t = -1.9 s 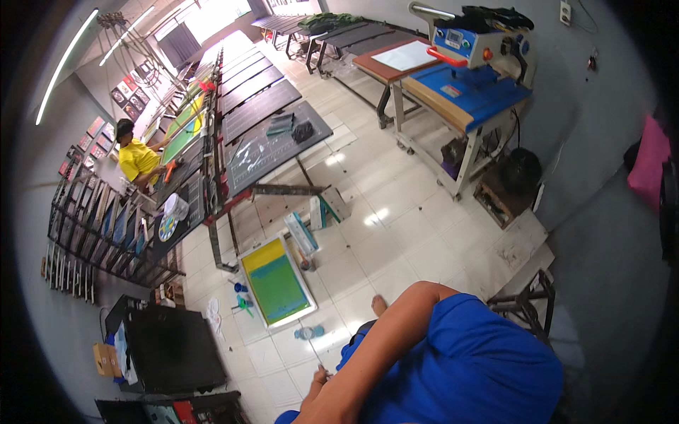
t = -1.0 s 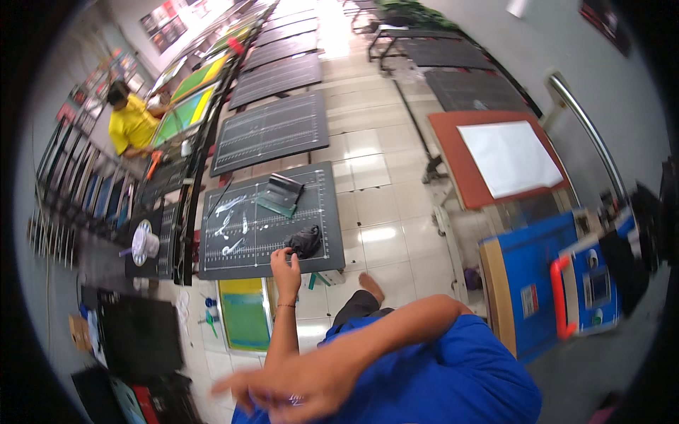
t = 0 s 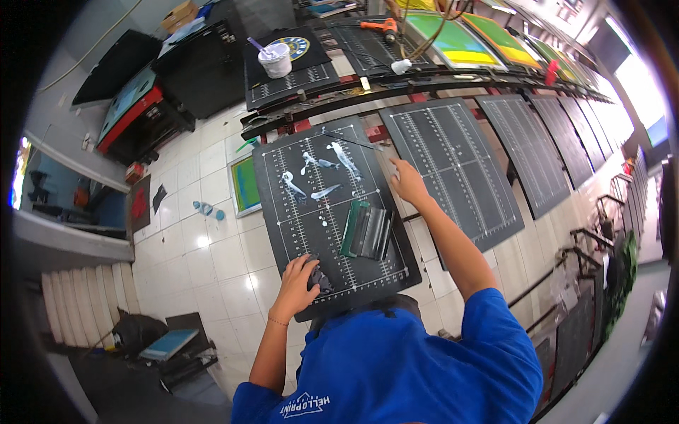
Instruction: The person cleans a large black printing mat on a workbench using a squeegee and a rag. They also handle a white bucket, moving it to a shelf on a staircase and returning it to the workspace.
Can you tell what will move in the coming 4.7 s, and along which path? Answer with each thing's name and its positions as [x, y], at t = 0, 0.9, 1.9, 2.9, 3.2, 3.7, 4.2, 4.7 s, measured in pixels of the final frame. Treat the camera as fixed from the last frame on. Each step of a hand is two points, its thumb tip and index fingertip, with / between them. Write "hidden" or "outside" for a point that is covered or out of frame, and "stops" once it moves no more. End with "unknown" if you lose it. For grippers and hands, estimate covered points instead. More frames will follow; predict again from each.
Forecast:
long thin black strip: [350, 141] [380, 153] [268, 207] [209, 254] [145, 228] [112, 274] hidden hidden
left hand: [317, 286]/[317, 263] [275, 340]/[271, 337] [232, 341]/[236, 342] [169, 283]/[173, 285] [159, 294]/[163, 296] [173, 342]/[176, 340] [154, 319]/[159, 318] [129, 295]/[132, 292]
right hand: [393, 178]/[392, 160] [403, 170]/[401, 166] [299, 223]/[301, 219] [249, 277]/[245, 283] [165, 241]/[169, 245] [113, 265]/[117, 265] [107, 326]/[109, 325] [128, 339]/[129, 337]

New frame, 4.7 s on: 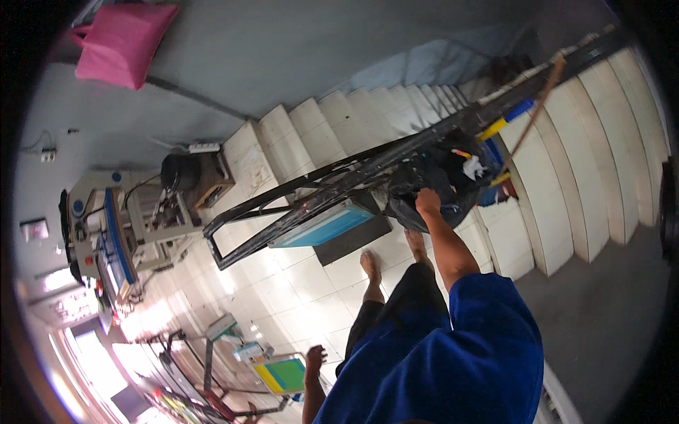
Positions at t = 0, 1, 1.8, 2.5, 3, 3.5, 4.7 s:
black trash bag: [433, 191] [424, 194] [418, 205] hidden hidden hidden hidden
left hand: [318, 346]/[321, 345] [402, 214]/[398, 212] [355, 313]/[354, 311] [302, 371]/[310, 368] [203, 370]/[206, 369] [163, 356]/[161, 358] [166, 358]/[169, 361]
right hand: [419, 195]/[421, 196] [425, 199]/[431, 195] [434, 193]/[446, 191] [288, 274]/[293, 275] [179, 298]/[183, 295] [165, 303]/[168, 302] [167, 362]/[169, 366]

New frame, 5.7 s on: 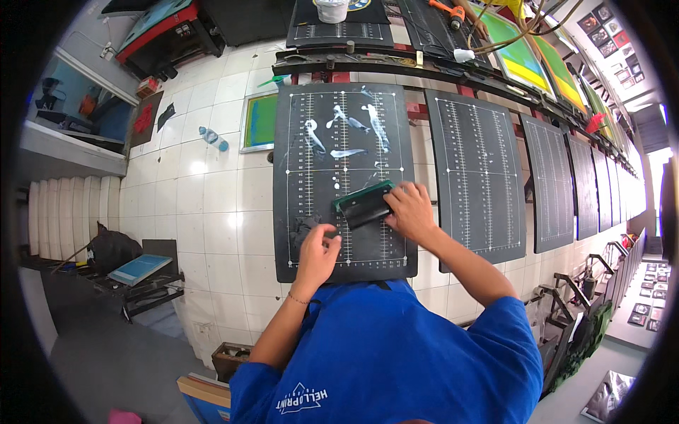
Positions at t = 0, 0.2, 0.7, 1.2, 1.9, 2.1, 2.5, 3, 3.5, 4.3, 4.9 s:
crumpled dark gray rag: [310, 233] [307, 233] [302, 237] [215, 230] [223, 244] [232, 256] [239, 284] [218, 233] [222, 211] [212, 248] [217, 262]
metal squeegee with green blade: [366, 205] [370, 123] [334, 152] [322, 229] [360, 163] [330, 121] [357, 177] [307, 110] [327, 205] [304, 165] [287, 100]
left hand: [339, 240]/[332, 229] [320, 252]/[310, 230] [304, 255]/[300, 237] [206, 233]/[213, 224] [211, 248]/[222, 243] [222, 260]/[231, 258] [230, 285]/[237, 285] [206, 239]/[218, 228] [206, 236]/[228, 205] [196, 253]/[207, 241] [199, 265]/[211, 253]
right hand: [390, 216]/[389, 198] [386, 138]/[395, 130] [356, 168]/[356, 157] [341, 251]/[337, 230] [371, 182]/[371, 170] [346, 135]/[346, 129] [375, 202]/[365, 180] [325, 120]/[318, 108] [348, 225]/[335, 201] [327, 169]/[314, 154] [304, 108]/[302, 103]

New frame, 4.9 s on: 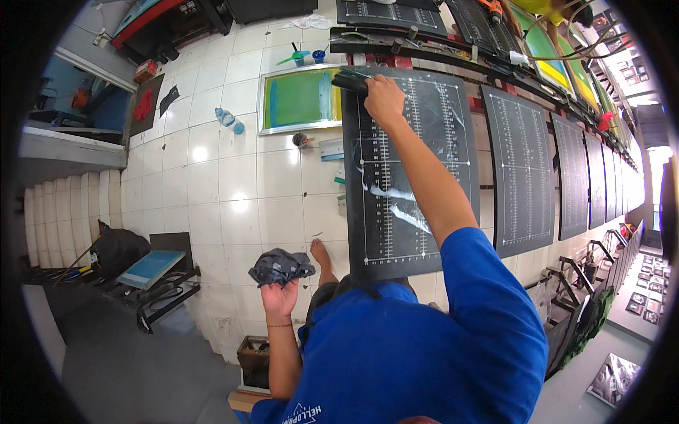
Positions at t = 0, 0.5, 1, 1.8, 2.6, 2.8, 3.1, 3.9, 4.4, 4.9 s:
crumpled dark gray rag: [280, 267] [272, 235] [281, 215] [241, 167] [236, 140] [244, 132] [272, 123] [252, 113] [260, 117] [260, 119]
metal squeegee with green blade: [354, 82] [415, 238] [375, 203] [399, 226] [449, 202] [422, 161] [443, 237] [447, 109] [450, 126] [436, 124]
left hand: [257, 272]/[270, 257] [253, 242]/[262, 228] [264, 216]/[273, 209] [232, 159]/[237, 163] [231, 131]/[236, 135] [237, 123]/[242, 127] [266, 113]/[270, 117] [248, 104]/[250, 109] [256, 107]/[259, 112] [254, 109]/[257, 114]
right hand: [375, 93]/[371, 87] [441, 251]/[427, 234] [378, 224]/[385, 206] [390, 253]/[405, 241] [438, 214]/[447, 214] [409, 174]/[420, 172] [429, 246]/[437, 252] [434, 121]/[442, 125] [439, 134]/[443, 141] [426, 142]/[434, 138]

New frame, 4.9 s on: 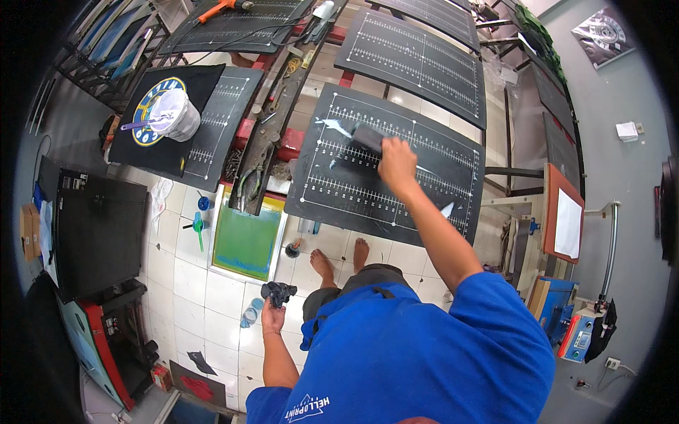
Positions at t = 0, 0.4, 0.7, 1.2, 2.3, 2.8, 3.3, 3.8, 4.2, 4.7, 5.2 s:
crumpled dark gray rag: [278, 293] [282, 294] [287, 304] [289, 309] [292, 316] [293, 323] [300, 330] [290, 324] [293, 321] [282, 335] [271, 318]
metal squeegee with green blade: [372, 139] [343, 105] [342, 151] [324, 107] [370, 160] [317, 198] [385, 229] [356, 161] [313, 213] [344, 102] [319, 131]
left hand: [267, 296]/[272, 294] [271, 299]/[276, 295] [277, 309]/[281, 304] [279, 315]/[283, 311] [284, 324]/[287, 319] [284, 331]/[288, 327] [294, 338]/[297, 333] [284, 333]/[287, 328] [285, 329]/[288, 324] [274, 342]/[276, 337] [261, 323]/[265, 319]
right hand: [388, 158]/[386, 147] [357, 123]/[357, 115] [357, 159]/[355, 149] [340, 122]/[338, 115] [391, 177]/[382, 162] [339, 204]/[325, 189] [407, 230]/[387, 219] [379, 174]/[367, 157] [332, 218]/[317, 203] [358, 120]/[355, 107] [324, 147]/[326, 130]

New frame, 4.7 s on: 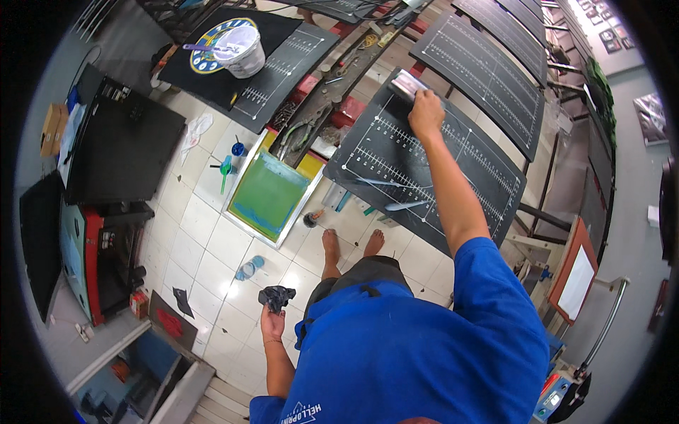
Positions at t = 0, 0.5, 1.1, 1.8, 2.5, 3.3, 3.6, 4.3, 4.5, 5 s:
crumpled dark gray rag: [276, 298] [271, 278] [275, 273] [290, 273] [286, 248] [293, 247] [287, 268] [309, 252] [303, 259] [308, 239]
metal squeegee with green blade: [411, 89] [380, 108] [393, 74] [467, 141] [456, 176] [444, 170] [491, 165] [457, 136] [494, 167] [473, 225]
left hand: [266, 303]/[269, 298] [259, 280]/[264, 277] [263, 276]/[269, 272] [278, 275]/[283, 272] [274, 250]/[280, 247] [280, 248]/[286, 245] [275, 267]/[280, 266] [295, 253]/[301, 249] [292, 257]/[297, 256] [295, 236]/[302, 236]
right hand: [419, 111]/[420, 97] [381, 125]/[387, 109] [407, 84]/[406, 83] [486, 154]/[478, 139] [466, 183]/[468, 178] [455, 185]/[455, 181] [503, 184]/[501, 171] [466, 146]/[462, 136] [504, 184]/[503, 169] [466, 245]/[477, 235]

